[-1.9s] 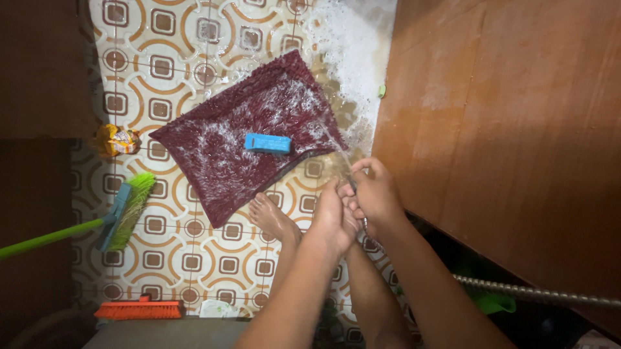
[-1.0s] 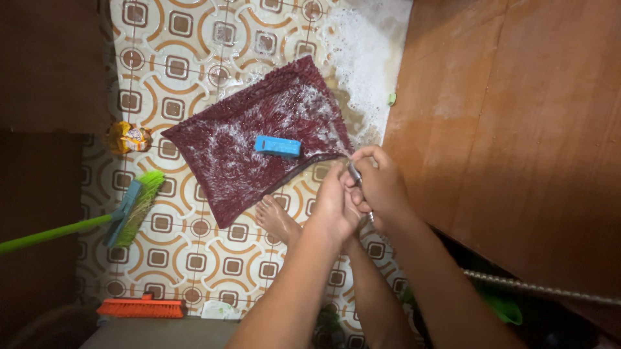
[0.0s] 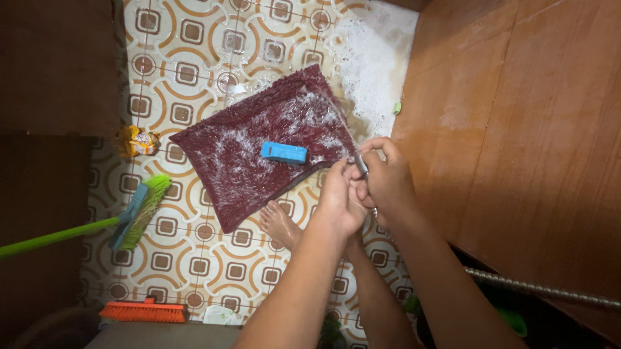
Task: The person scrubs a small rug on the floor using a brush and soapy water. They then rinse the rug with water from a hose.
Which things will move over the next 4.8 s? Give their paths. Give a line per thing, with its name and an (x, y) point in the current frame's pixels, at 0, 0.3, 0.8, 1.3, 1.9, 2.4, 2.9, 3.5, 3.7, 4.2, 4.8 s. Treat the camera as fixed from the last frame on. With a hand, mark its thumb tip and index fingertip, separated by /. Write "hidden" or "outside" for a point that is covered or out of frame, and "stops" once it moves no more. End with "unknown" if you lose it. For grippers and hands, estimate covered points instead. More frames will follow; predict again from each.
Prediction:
flexible silver metal hose: (512, 283) (509, 276) (504, 268) (498, 264) (479, 257) (486, 265) (494, 276) (504, 288) (505, 292) (509, 282) (503, 275)
left hand: (344, 160)/(361, 165) (343, 159)/(345, 175) (341, 161)/(351, 168) (338, 165)/(344, 168) (323, 166)/(328, 170) (329, 171)/(334, 178) (334, 176)/(340, 182) (341, 182)/(354, 191) (349, 183)/(358, 190) (342, 171)/(354, 179) (339, 163)/(351, 172)
right hand: (364, 155)/(360, 151) (352, 157)/(347, 157) (353, 153)/(348, 150) (341, 157)/(336, 155) (322, 159)/(318, 156) (331, 167)/(329, 162) (345, 172)/(346, 170) (357, 180)/(356, 180) (363, 182)/(361, 180) (357, 172)/(357, 165) (359, 156)/(359, 153)

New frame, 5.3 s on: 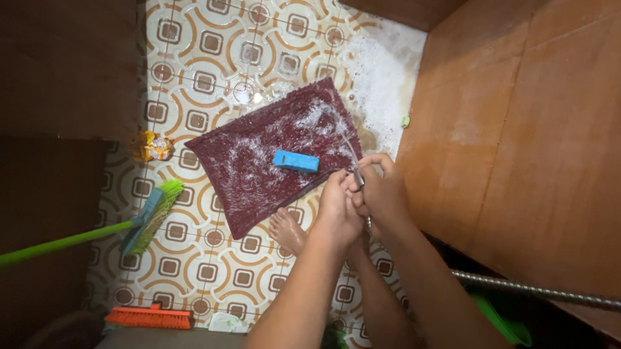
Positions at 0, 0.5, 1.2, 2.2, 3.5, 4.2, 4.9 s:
flexible silver metal hose: (503, 284) (484, 263) (498, 267) (539, 272) (568, 289) (569, 289) (532, 272)
left hand: (342, 172)/(358, 175) (309, 176)/(331, 172) (295, 193)/(309, 197) (332, 203)/(340, 215) (353, 194)/(372, 197) (356, 190)/(375, 197) (310, 197)/(341, 197)
right hand: (361, 169)/(361, 163) (323, 172)/(319, 171) (304, 189)/(298, 188) (338, 188)/(335, 185) (377, 174)/(375, 169) (379, 172)/(376, 170) (331, 189)/(327, 192)

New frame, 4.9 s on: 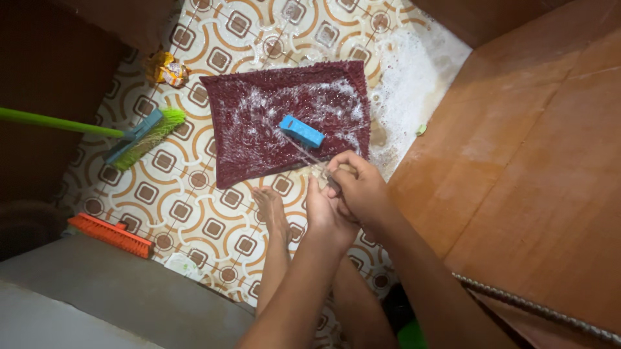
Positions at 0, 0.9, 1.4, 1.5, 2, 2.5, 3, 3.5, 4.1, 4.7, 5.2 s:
flexible silver metal hose: (503, 296) (469, 279) (459, 279) (458, 277) (480, 292) (528, 311) (552, 321) (536, 311) hidden hidden hidden
left hand: (310, 175)/(340, 182) (301, 177)/(344, 164) (299, 174)/(341, 163) (298, 173)/(339, 161) (315, 169)/(351, 163) (357, 166)/(384, 176) (391, 169)/(393, 183) (365, 187)/(377, 187) (325, 178)/(332, 186) (311, 183)/(325, 181) (325, 189)/(332, 189)
right hand: (334, 169)/(330, 171) (320, 171)/(317, 174) (316, 170)/(313, 174) (315, 168)/(312, 172) (334, 166)/(329, 166) (386, 155)/(383, 155) (412, 163)/(410, 161) (386, 182)/(381, 182) (327, 211)/(332, 222) (324, 213)/(317, 219) (323, 197)/(320, 203)

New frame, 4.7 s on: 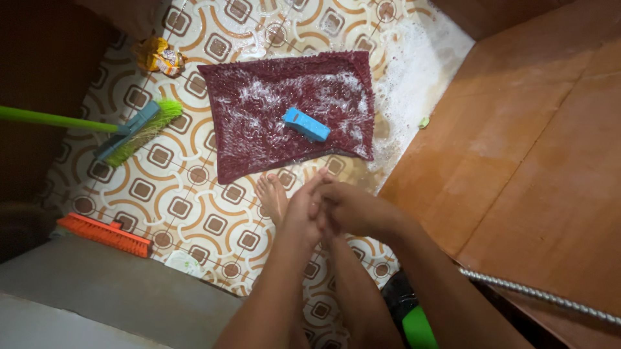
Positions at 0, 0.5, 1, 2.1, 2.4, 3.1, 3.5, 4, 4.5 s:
left hand: (310, 177)/(323, 174) (324, 183)/(331, 183) (314, 237)/(328, 249) unknown
right hand: (326, 206)/(318, 213) (324, 191)/(322, 197) (340, 263)/(322, 246) unknown

